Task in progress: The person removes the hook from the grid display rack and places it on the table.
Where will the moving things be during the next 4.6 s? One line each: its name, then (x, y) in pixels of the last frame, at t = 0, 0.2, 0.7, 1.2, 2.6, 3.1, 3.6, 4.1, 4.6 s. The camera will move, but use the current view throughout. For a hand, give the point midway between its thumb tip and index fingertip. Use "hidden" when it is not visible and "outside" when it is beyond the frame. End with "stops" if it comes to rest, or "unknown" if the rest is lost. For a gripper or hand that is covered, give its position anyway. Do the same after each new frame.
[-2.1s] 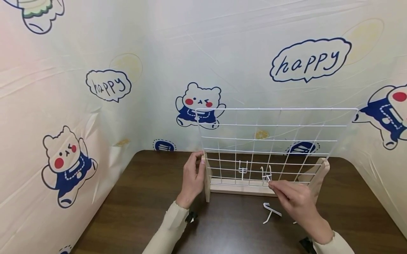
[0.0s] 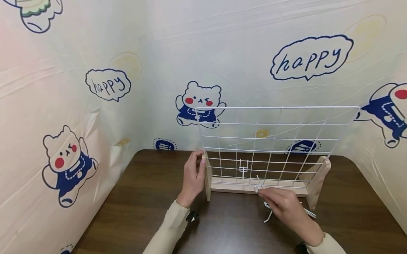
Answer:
white metal hook: (258, 187) (256, 188) (254, 190) (251, 193) (250, 199) (249, 202) (249, 205) stops
right hand: (255, 195) (254, 196) (250, 199) (249, 201) (247, 209) (245, 211) (245, 217) (244, 222) (244, 224)

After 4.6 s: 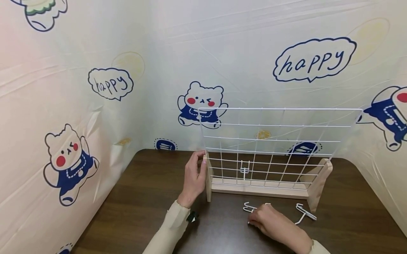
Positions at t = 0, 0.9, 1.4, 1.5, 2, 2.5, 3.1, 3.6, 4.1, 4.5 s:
right hand: (245, 225) (245, 228) (245, 228) (244, 228) (243, 229) (240, 223) (239, 209) (244, 195) (244, 188) (242, 185)

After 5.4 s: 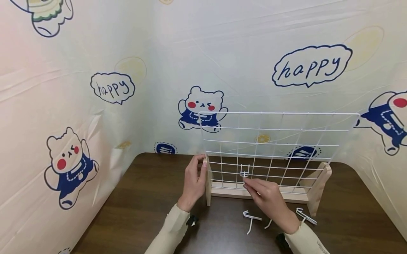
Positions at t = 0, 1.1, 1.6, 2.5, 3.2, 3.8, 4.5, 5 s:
white metal hook: (245, 174) (245, 174) (246, 173) (242, 174) (236, 182) (231, 188) (228, 195) (226, 201)
right hand: (237, 183) (237, 182) (237, 180) (236, 184) (229, 192) (224, 196) (221, 206) (222, 211)

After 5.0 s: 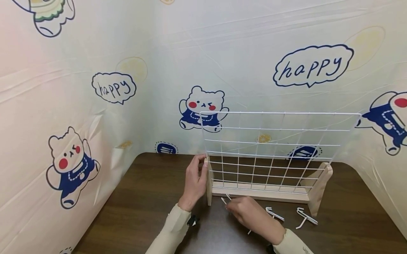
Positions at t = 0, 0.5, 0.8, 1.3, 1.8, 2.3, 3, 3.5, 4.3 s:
white metal hook: (227, 201) (227, 203) (226, 205) (225, 209) (224, 210) (225, 211) (225, 212) (224, 212) (223, 215)
right hand: (223, 210) (222, 213) (221, 215) (220, 220) (220, 223) (220, 227) stops

